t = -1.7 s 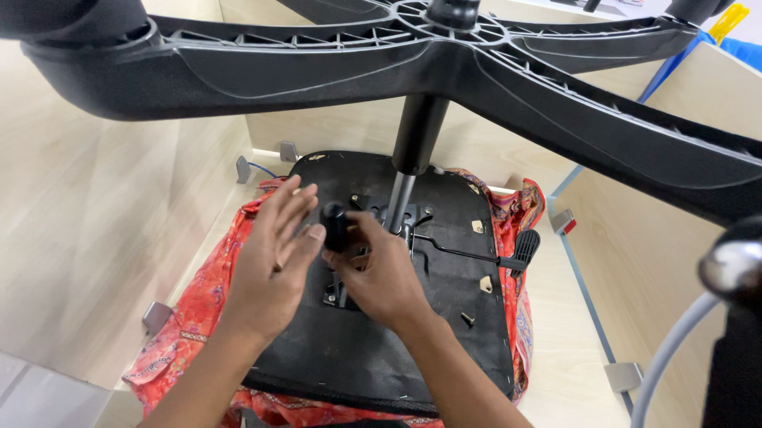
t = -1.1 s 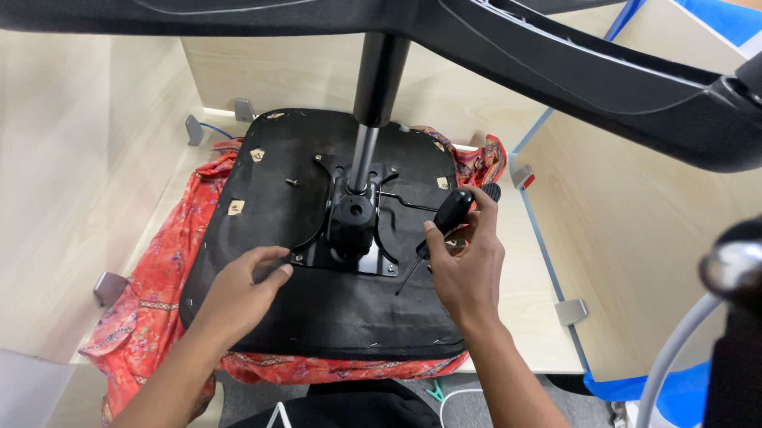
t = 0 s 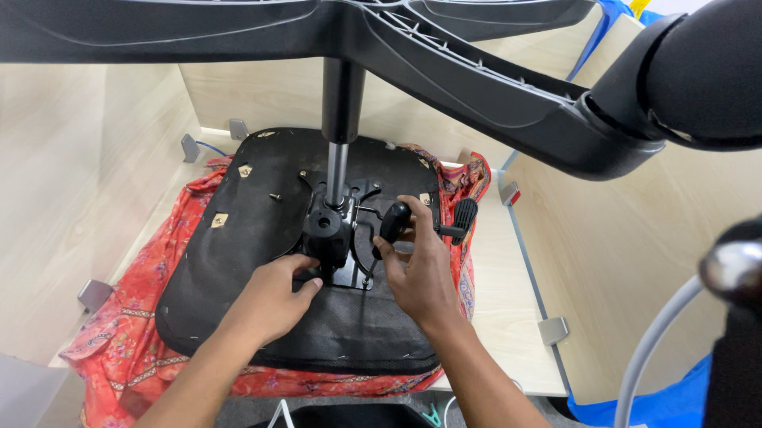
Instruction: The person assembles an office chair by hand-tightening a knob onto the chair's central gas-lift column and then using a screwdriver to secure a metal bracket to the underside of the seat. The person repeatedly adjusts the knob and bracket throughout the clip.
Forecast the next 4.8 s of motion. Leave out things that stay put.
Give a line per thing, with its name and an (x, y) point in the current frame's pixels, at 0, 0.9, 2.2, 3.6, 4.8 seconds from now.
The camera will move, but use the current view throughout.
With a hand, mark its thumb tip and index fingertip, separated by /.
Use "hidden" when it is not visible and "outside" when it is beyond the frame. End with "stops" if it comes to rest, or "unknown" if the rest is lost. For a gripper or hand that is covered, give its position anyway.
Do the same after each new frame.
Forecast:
black-handled screwdriver: (388, 234) (405, 243) (402, 256) (397, 246) (401, 239)
black five-star chair base with casters: (348, 24) (348, 24) outside (350, 11) (350, 11)
left hand: (319, 280)/(316, 262) (394, 267)/(397, 217) (418, 269)/(410, 240) (395, 268)/(381, 221) (396, 260)/(385, 213)
right hand: (378, 240)/(402, 195) (412, 253)/(416, 218) (444, 166)/(510, 130) (391, 262)/(399, 229) (406, 250)/(399, 212)

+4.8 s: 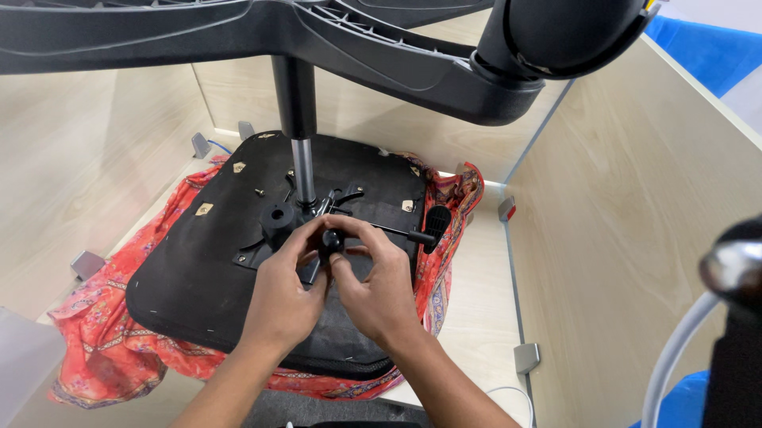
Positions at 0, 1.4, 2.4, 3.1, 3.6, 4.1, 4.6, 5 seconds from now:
right hand: (329, 253)/(327, 215) (321, 256)/(335, 219) (318, 256)/(347, 220) (308, 257)/(336, 219) (311, 248)/(328, 214) (313, 254)/(330, 217) (319, 246)/(332, 219) (322, 242)/(329, 212)

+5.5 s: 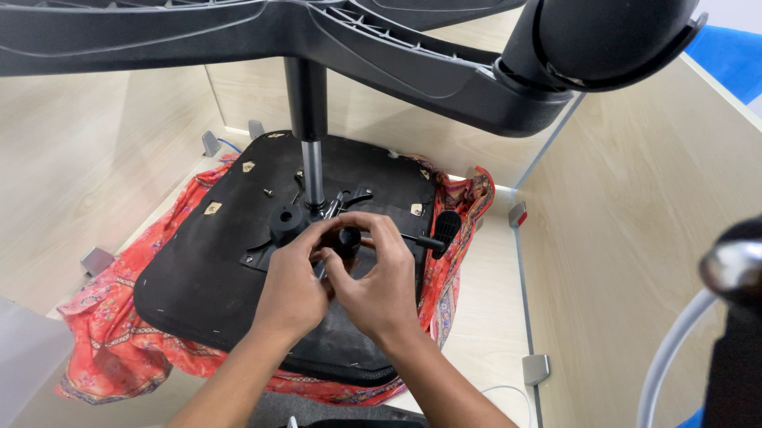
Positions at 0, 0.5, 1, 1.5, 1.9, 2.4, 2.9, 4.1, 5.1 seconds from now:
black-handled screwdriver: (348, 240) (343, 241) (344, 234) (343, 231) (341, 233) (343, 232) (348, 265) (324, 234) (325, 234)
left hand: (343, 266)/(345, 224) (343, 262)/(343, 224) (347, 257)/(345, 215) (342, 252)/(340, 214) (341, 254)/(335, 211) (346, 255)/(338, 211) (347, 284)/(344, 225) (338, 242)/(326, 216) (330, 251)/(326, 212)
right hand: (329, 248)/(342, 218) (332, 248)/(348, 221) (335, 242)/(348, 210) (330, 244)/(349, 213) (332, 244)/(339, 215) (334, 241)/(344, 209) (330, 273)/(350, 247) (329, 228)/(327, 190) (324, 233)/(321, 211)

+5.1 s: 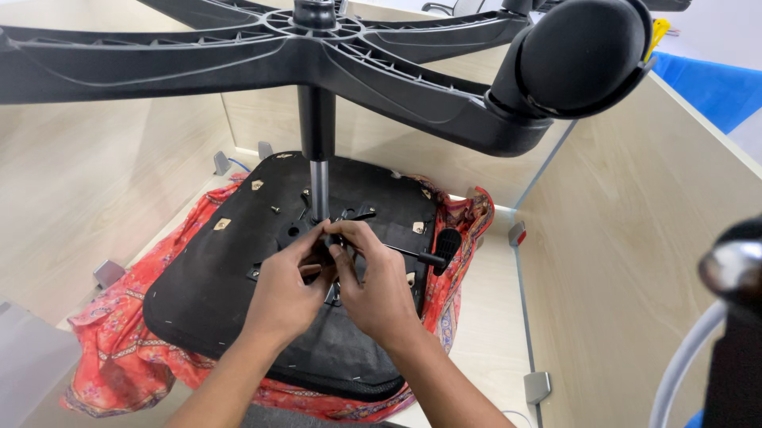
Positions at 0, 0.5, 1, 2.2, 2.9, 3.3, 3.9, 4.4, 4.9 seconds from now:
left hand: (334, 262)/(331, 226) (337, 254)/(340, 229) (339, 259)/(333, 224) (354, 258)/(343, 221) (346, 256)/(336, 218) (342, 263)/(327, 223) (343, 258)/(334, 213) (338, 259)/(323, 219) (335, 254)/(323, 211)

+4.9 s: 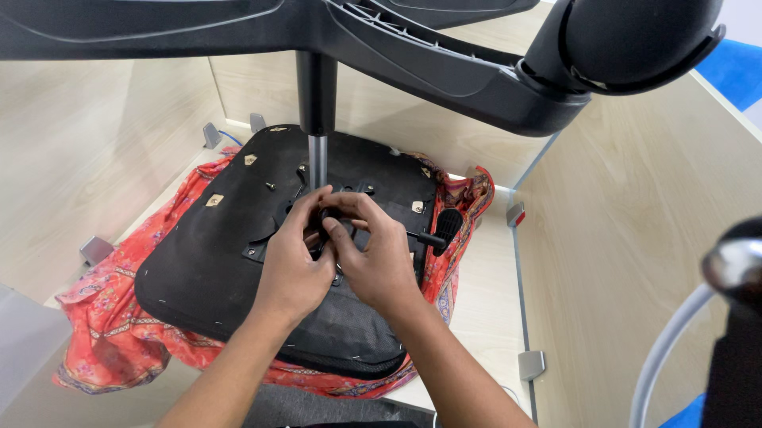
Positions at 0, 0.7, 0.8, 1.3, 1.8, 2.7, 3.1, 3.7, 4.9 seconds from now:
black-handled screwdriver: (327, 221) (315, 234) (316, 234) (327, 230) (326, 231) (327, 221) (328, 221) (335, 214) (329, 225)
left hand: (340, 236)/(328, 190) (340, 240)/(318, 205) (340, 236)/(322, 201) (341, 236)/(326, 194) (342, 240)/(324, 198) (336, 239)/(328, 189) (334, 237)/(329, 183) (338, 232)/(332, 181) (344, 239)/(328, 195)
right hand: (325, 218)/(325, 198) (316, 234)/(322, 209) (319, 231)/(321, 212) (326, 226)/(330, 203) (335, 226)/(339, 208) (327, 219)/(332, 200) (326, 220)/(326, 201) (336, 217)/(336, 196) (336, 220)/(339, 202)

